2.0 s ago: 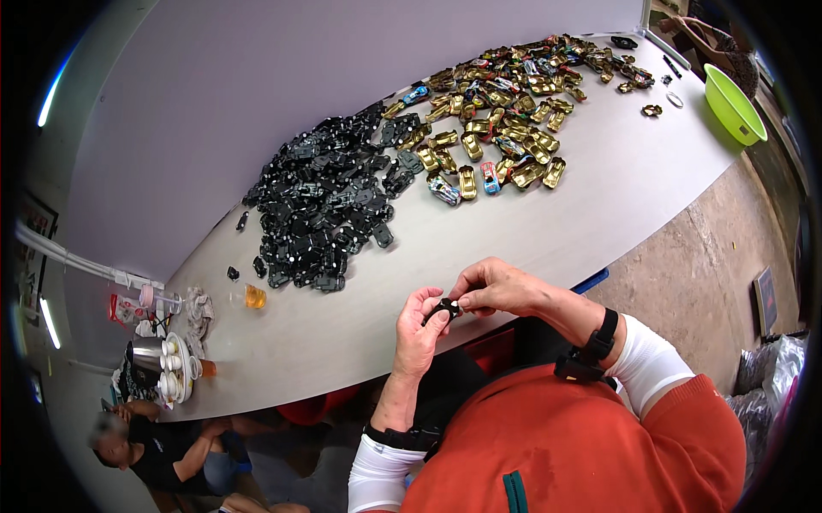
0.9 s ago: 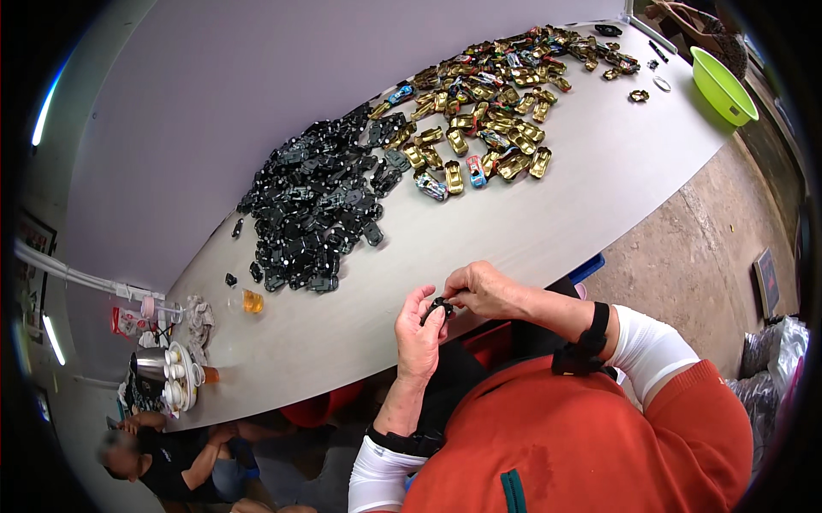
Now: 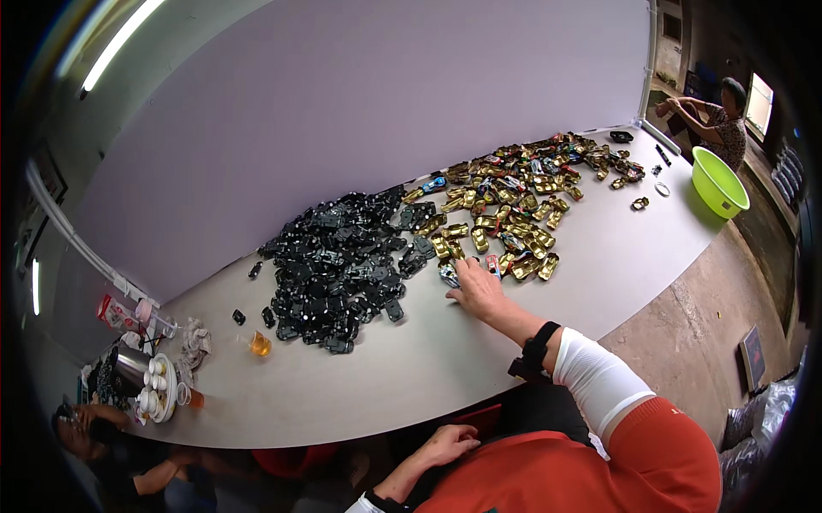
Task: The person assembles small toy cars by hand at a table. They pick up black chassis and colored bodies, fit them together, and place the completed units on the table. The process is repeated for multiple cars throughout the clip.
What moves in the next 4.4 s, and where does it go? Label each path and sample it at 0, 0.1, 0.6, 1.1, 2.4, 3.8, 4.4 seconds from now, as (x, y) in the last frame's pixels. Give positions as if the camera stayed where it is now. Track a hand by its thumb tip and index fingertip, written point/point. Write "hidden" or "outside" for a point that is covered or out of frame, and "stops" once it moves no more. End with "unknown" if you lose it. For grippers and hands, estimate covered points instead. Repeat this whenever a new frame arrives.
white and blue patterned car body: (450, 274) (445, 275) (462, 313) (466, 320) (459, 336) (436, 355) (433, 355)
black car chassis: (394, 310) (394, 310) (388, 311) (405, 340) (412, 366) (414, 365) (420, 365)
left hand: (474, 439)/(474, 427) (468, 439)/(473, 429) (398, 313)/(380, 315) (404, 344)/(405, 337) (407, 369)/(412, 353) (418, 371)/(414, 353) (427, 373)/(422, 351)
right hand: (457, 291)/(464, 272) (454, 287)/(458, 269) (477, 318)/(470, 305) (474, 330)/(472, 318) (468, 343)/(465, 328) (442, 368)/(444, 355) (441, 370)/(444, 355)

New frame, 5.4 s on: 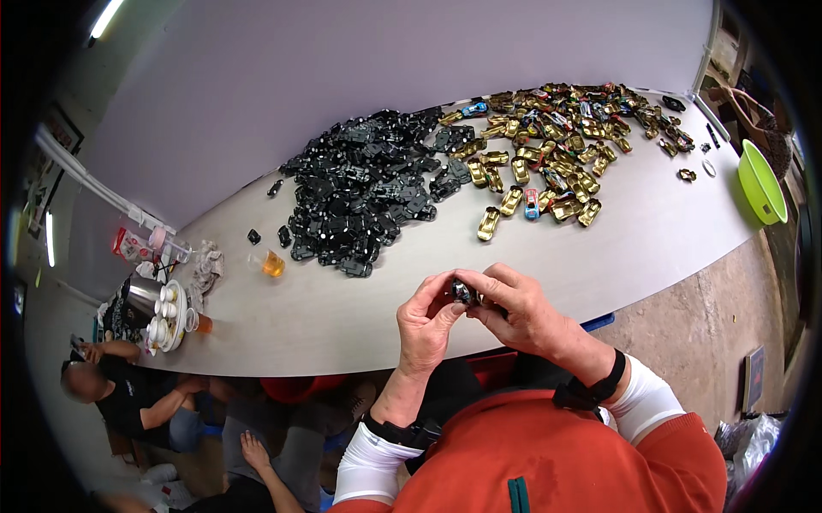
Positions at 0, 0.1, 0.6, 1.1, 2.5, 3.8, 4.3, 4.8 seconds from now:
white and blue patterned car body: (467, 292) (466, 291) (473, 302) (472, 300) (474, 316) (451, 298) (445, 291) (464, 315)
black car chassis: (461, 292) (460, 292) (468, 303) (468, 302) (470, 319) (452, 296) (445, 289) (463, 316)
left hand: (464, 304)/(461, 275) (462, 304)/(460, 275) (471, 313)/(468, 282) (479, 315)/(471, 283) (458, 315)/(460, 302) (447, 290)/(441, 289) (445, 282)/(441, 278) (469, 319)/(475, 313)
right hand: (475, 315)/(463, 272) (474, 316)/(466, 269) (477, 326)/(471, 290) (481, 323)/(479, 289) (473, 334)/(473, 315) (482, 303)/(465, 302) (486, 307)/(473, 301) (486, 313)/(478, 311)

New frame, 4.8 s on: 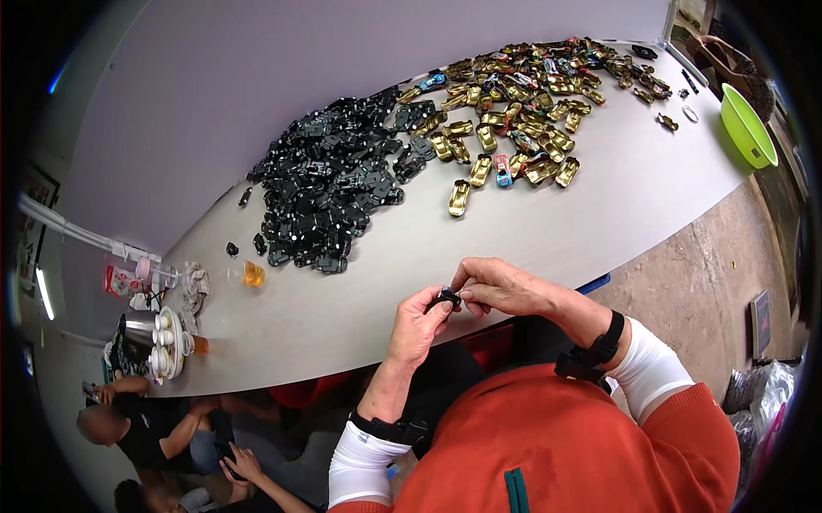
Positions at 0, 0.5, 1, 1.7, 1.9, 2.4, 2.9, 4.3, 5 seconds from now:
white and blue patterned car body: (444, 299) (448, 304) (457, 333) hidden hidden hidden hidden hidden hidden
black car chassis: (443, 300) (446, 306) (456, 334) hidden hidden hidden hidden hidden hidden
red and blue car body with gold inside: (459, 198) (459, 198) (459, 198) (451, 194) (451, 226) (455, 222) (460, 228) (445, 276) (431, 298)
black car chassis: (330, 264) (330, 264) (330, 264) (330, 264) (330, 264) (376, 280) (416, 285) (424, 294) (423, 302)
small black-handled metal tool: (469, 299) (471, 299) (478, 324) hidden hidden hidden hidden hidden hidden
left hand: (450, 301)/(456, 295) (455, 305)/(459, 304) (464, 339)/(469, 338) (386, 321)/(387, 307) (330, 274)/(319, 273) (363, 277)/(357, 273) (413, 289)/(416, 268) (421, 301)/(420, 278) (436, 312)/(429, 286)
right hand: (466, 293)/(459, 293) (464, 294)/(465, 296) (477, 316)/(476, 319) (465, 209)/(459, 202) (459, 221)/(458, 223) (453, 235)/(448, 241) (430, 297)/(435, 279) (454, 292)/(449, 277) (449, 314)/(435, 295)

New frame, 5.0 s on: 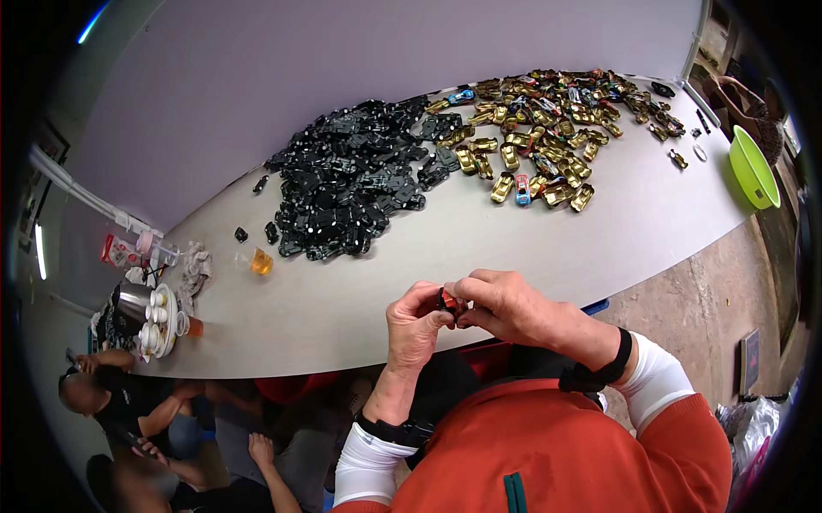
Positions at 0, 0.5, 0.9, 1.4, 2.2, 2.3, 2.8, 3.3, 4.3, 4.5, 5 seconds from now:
red and blue car body with gold inside: (451, 301) (459, 297) (436, 294) (446, 295) (446, 294) (446, 293) (445, 304) (458, 316) (463, 317) (480, 348) hidden
black car chassis: (444, 304) (456, 303) (432, 296) (441, 296) (444, 294) (443, 293) (445, 304) (458, 316) (463, 318) (481, 349) hidden
small black-handled metal tool: hidden hidden (481, 300) (478, 310) (483, 305) (483, 305) (488, 301) (483, 319) (489, 317) (517, 285) hidden
left hand: (453, 316)/(448, 290) (469, 307)/(462, 281) (421, 288)/(421, 286) (429, 288)/(429, 288) (441, 285)/(432, 287) (440, 284)/(431, 286) (449, 299)/(453, 292) (459, 316)/(466, 312) (460, 310)/(469, 308) (478, 348)/(486, 349) (480, 376)/(480, 364)
right hand: (465, 319)/(455, 299) (469, 314)/(468, 294) (476, 295)/(464, 288) (473, 300)/(458, 296) (473, 295)/(467, 297) (475, 295)/(469, 299) (483, 297)/(470, 294) (478, 314)/(476, 314) (478, 307)/(478, 312) (507, 270)/(501, 277) (503, 212)/(508, 203)

